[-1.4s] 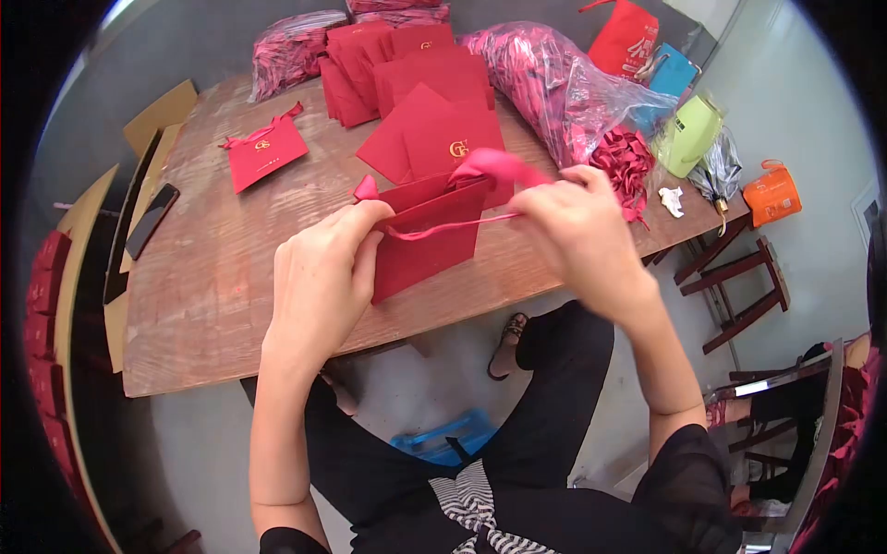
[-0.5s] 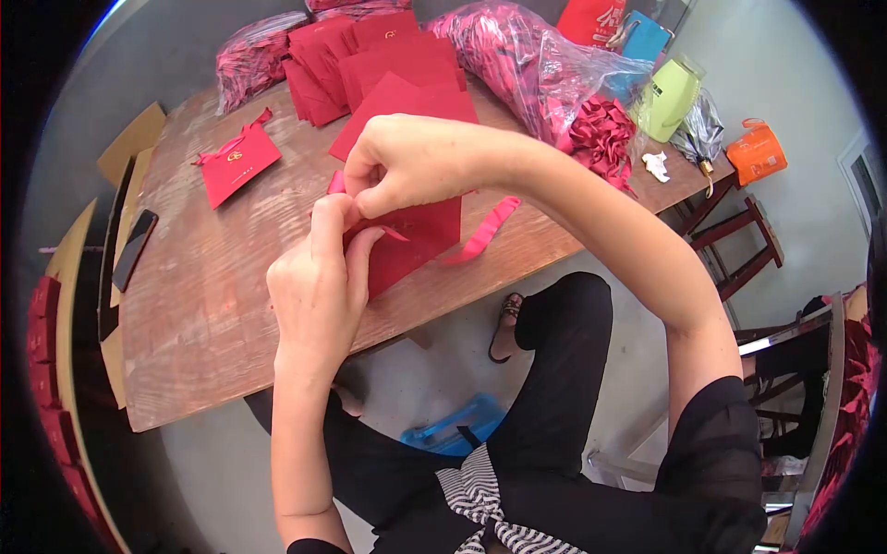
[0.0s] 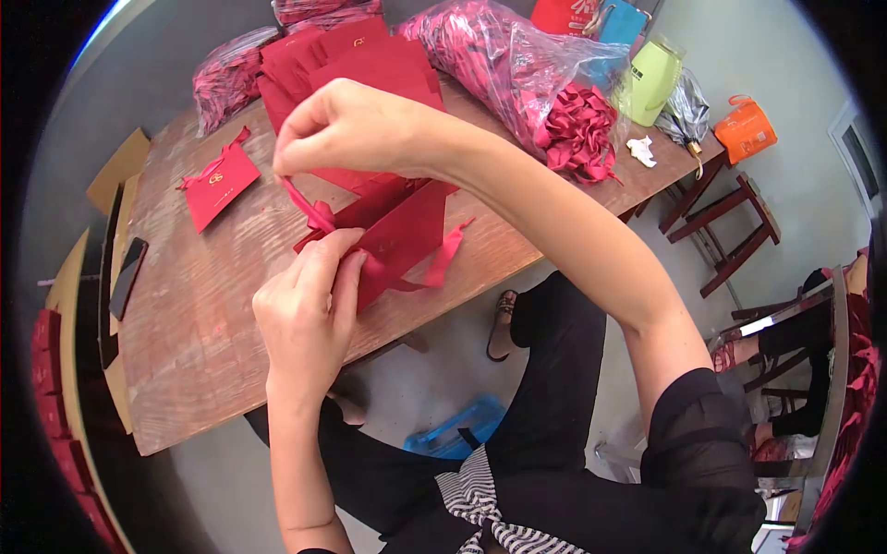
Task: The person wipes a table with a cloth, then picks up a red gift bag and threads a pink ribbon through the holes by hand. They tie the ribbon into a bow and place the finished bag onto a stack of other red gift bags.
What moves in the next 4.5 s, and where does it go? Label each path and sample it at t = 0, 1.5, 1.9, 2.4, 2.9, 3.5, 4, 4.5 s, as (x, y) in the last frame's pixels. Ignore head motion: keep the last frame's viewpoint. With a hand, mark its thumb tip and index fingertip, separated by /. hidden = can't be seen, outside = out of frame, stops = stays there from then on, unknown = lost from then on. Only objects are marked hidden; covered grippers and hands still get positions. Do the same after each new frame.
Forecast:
red paper gift bag: (391, 247) (407, 227) (424, 229) (399, 250) (407, 251) (430, 247) (446, 251) (465, 267)
pink satin ribbon: (423, 274) (459, 257) (476, 254) (424, 286) (424, 285) (439, 283) (459, 296) (429, 264)
left hand: (358, 257)/(354, 238) (364, 233)/(354, 226) (400, 205)/(401, 186) (385, 201)/(386, 187) (393, 210)/(396, 198) (416, 219)/(424, 195) (414, 220)/(417, 194) (444, 229)/(422, 204)
right hand: (287, 173)/(289, 179) (574, 267)/(570, 253) (579, 210)/(549, 210) (421, 222)/(417, 230) (419, 220)/(420, 233) (428, 218)/(432, 223) (448, 215)/(451, 191) (388, 214)/(383, 195)

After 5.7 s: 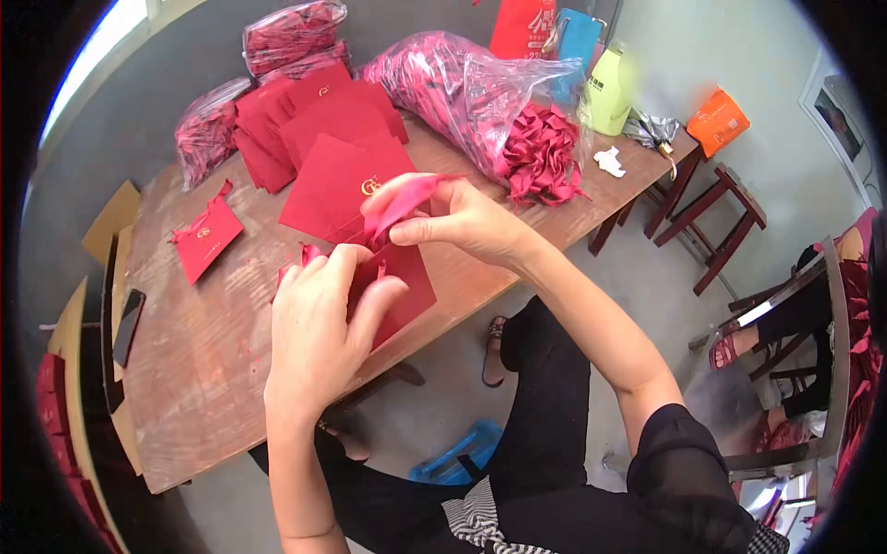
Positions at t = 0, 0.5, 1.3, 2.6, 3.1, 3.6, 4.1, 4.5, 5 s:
red paper gift bag: (388, 288) (400, 290) hidden (395, 319) (364, 335) (365, 344) (362, 351) (348, 362) (213, 238)
pink satin ribbon: (391, 215) (410, 226) (400, 224) (373, 224) (356, 299) (343, 306) (339, 308) (324, 318) (192, 203)
left hand: (386, 281)/(364, 267) (397, 287)/(384, 288) unknown
right hand: (393, 234)/(374, 216) (417, 197)/(421, 227) (391, 177)/(365, 195) (376, 216)/(368, 243) (368, 228)/(359, 246) (352, 252)/(353, 251) (359, 261)/(354, 262) (343, 269)/(339, 267) (209, 185)/(223, 162)

